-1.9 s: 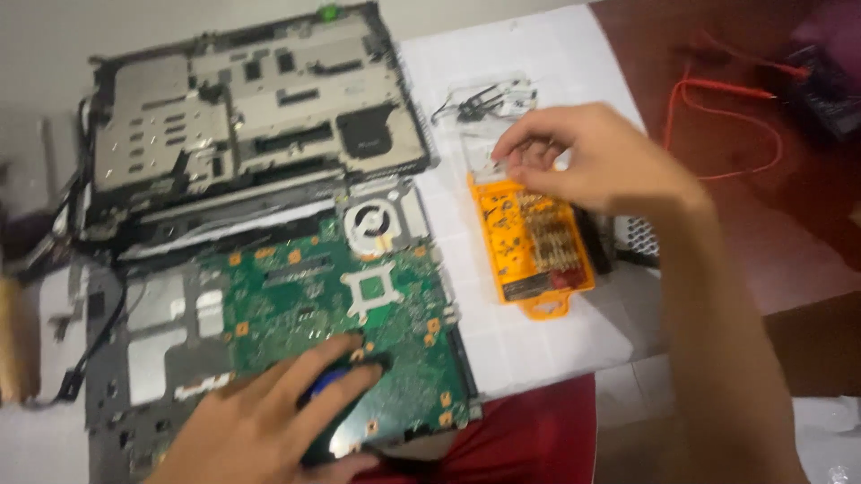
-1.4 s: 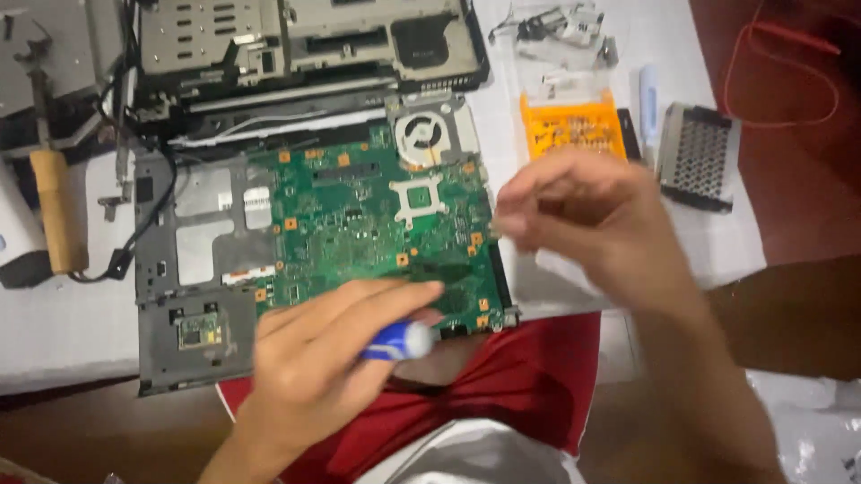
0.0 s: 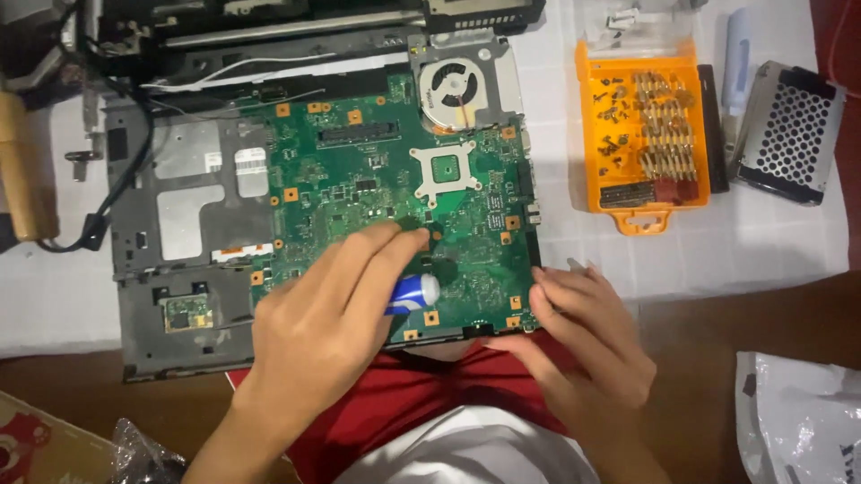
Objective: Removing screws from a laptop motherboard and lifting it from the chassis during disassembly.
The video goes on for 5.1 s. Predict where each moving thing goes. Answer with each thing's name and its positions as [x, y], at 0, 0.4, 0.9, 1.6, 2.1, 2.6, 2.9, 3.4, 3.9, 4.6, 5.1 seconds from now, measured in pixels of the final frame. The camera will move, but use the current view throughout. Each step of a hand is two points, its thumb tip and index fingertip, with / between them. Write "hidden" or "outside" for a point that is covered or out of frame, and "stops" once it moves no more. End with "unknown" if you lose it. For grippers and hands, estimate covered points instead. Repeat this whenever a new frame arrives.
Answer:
blue and grey screwdriver: [383, 297] [394, 301] [484, 327] [489, 335] [491, 344] [491, 348] [479, 333] [453, 317] [458, 260] [522, 230] [523, 228]
left hand: [373, 252]/[415, 234] [397, 254]/[425, 240] [509, 292]/[527, 290] [542, 329]/[536, 308] [545, 349]/[537, 334] [549, 355]/[533, 342] [495, 300]/[533, 289] [469, 320]/[524, 258] [469, 224]/[509, 226] [546, 242]/[539, 156] [555, 261]/[559, 154]
right hand: [490, 333]/[530, 301] [490, 338]/[530, 310] [534, 308]/[530, 313] [533, 308]/[530, 311] [540, 317]/[533, 309] [538, 323]/[533, 309] [529, 325]/[534, 310] [491, 345]/[539, 299] [546, 305]/[516, 284] [517, 286]/[503, 301] [517, 288]/[509, 295]

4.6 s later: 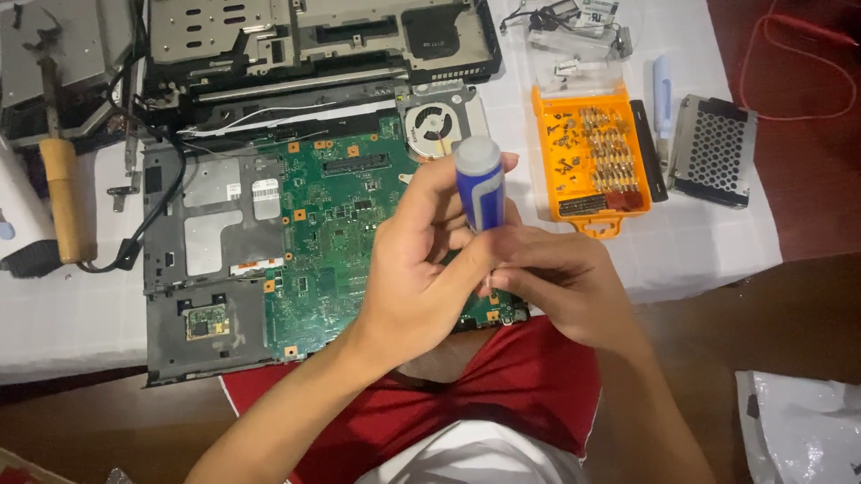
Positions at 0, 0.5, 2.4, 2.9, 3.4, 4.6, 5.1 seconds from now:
blue and grey screwdriver: [486, 222] [490, 225] [583, 276] [555, 265] [553, 271] [530, 277] [521, 266]
left hand: [504, 229]/[495, 166] [508, 238]/[507, 163] [473, 374]/[489, 441] unknown
right hand: [490, 276]/[482, 293] [492, 281]/[487, 289] [608, 230]/[619, 218] [583, 268]/[638, 218] [558, 253]/[622, 224] [572, 262]/[536, 236] [511, 272]/[514, 204]

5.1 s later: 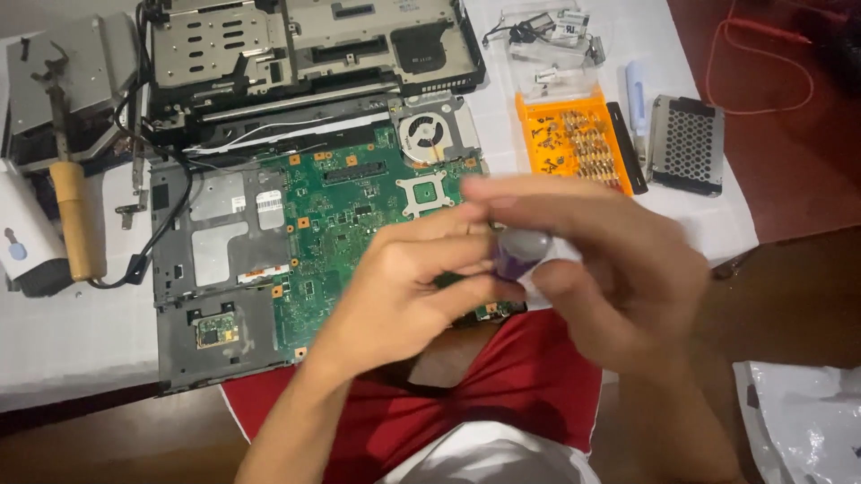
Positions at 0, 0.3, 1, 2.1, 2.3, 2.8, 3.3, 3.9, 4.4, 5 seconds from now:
blue and grey screwdriver: [515, 261] [536, 234] [515, 254] [522, 240] [522, 243] [521, 263] [551, 261] [532, 259] [537, 261] [539, 237]
left hand: [503, 272]/[488, 283] [507, 284]/[531, 247] [506, 278]/[511, 267] [506, 265]/[522, 253] [504, 268]/[526, 248] [498, 282]/[523, 250] [496, 272]/[514, 280] [506, 285]/[519, 268] [523, 282]/[546, 261] [498, 277]/[516, 243]
right hand: [507, 265]/[506, 205] [492, 233]/[547, 181] [509, 266]/[480, 224] [528, 222]/[487, 195] [529, 214]/[523, 189] [519, 275]/[525, 223] [617, 288]/[547, 220] [541, 261]/[535, 210] [563, 228]/[527, 226] [508, 227]/[584, 186]

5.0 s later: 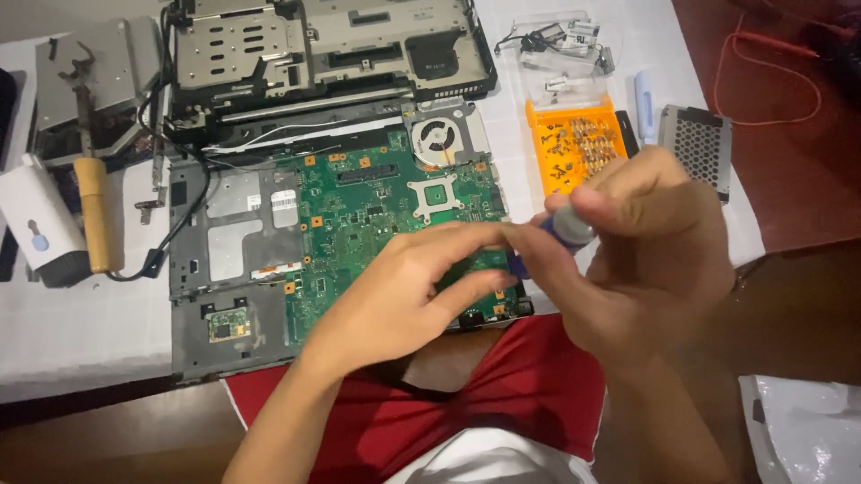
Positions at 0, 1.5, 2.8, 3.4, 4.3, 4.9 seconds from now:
blue and grey screwdriver: [545, 239] [535, 243] [679, 241] outside [633, 39] [627, 43]
left hand: [504, 277]/[522, 246] [482, 298]/[505, 266] [500, 280]/[526, 251] [500, 282]/[529, 269] [497, 275]/[522, 259] [557, 154]/[574, 130]
right hand: [515, 229]/[589, 190] [571, 234]/[566, 175] [845, 189]/[777, 173] outside outside outside

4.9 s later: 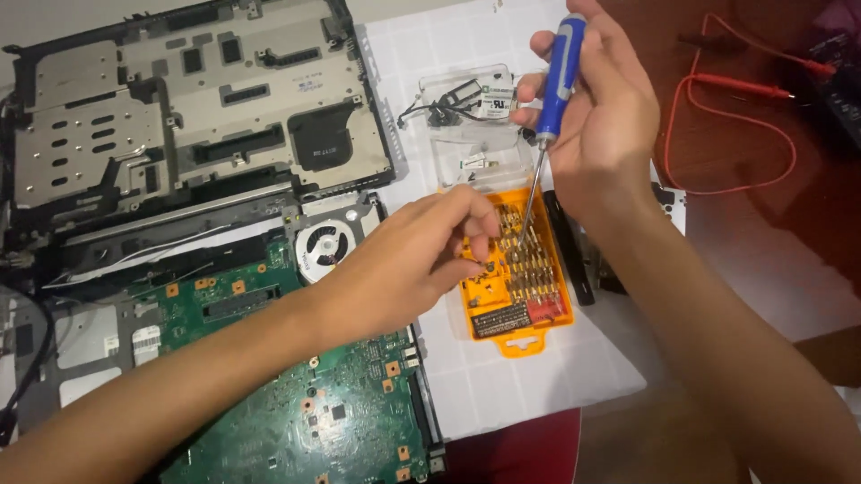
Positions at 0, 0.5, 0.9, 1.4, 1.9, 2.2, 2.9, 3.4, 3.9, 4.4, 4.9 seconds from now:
blue and grey screwdriver: [553, 114] [551, 115] [548, 122] [549, 127] [543, 138] [541, 138] [541, 140] [551, 141] [554, 142] [568, 142] [568, 143]
left hand: [472, 264]/[486, 242] [474, 248]/[488, 220] [456, 252]/[478, 280] [447, 221]/[474, 209] [431, 226]/[459, 226] [450, 234]/[464, 246] [439, 241]/[480, 237] [438, 246]/[479, 228] [439, 242]/[491, 203] [443, 200]/[467, 169] [440, 209]/[468, 154]
right hand: [590, 35]/[568, 5] [583, 38]/[561, 25] [577, 42]/[555, 43] [572, 46]/[551, 46] [548, 64]/[526, 42] [549, 67]/[524, 44] [547, 69]/[524, 46] [552, 62]/[531, 45] [546, 57]/[526, 51] [551, 56]/[524, 60] [553, 61]/[530, 61]

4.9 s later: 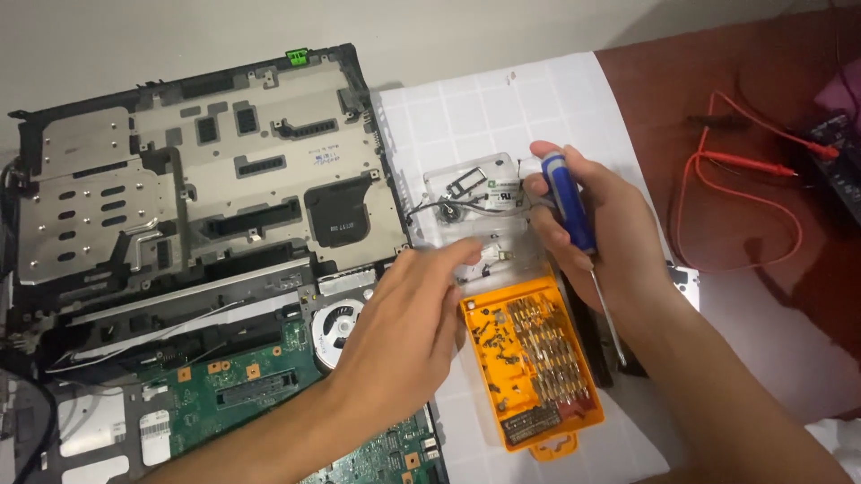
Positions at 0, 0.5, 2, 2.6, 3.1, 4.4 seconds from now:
left hand: [452, 300]/[480, 246] [470, 303]/[486, 271] [458, 300]/[471, 319] [459, 331]/[474, 340] [472, 348]/[480, 365] [519, 358]/[504, 401]

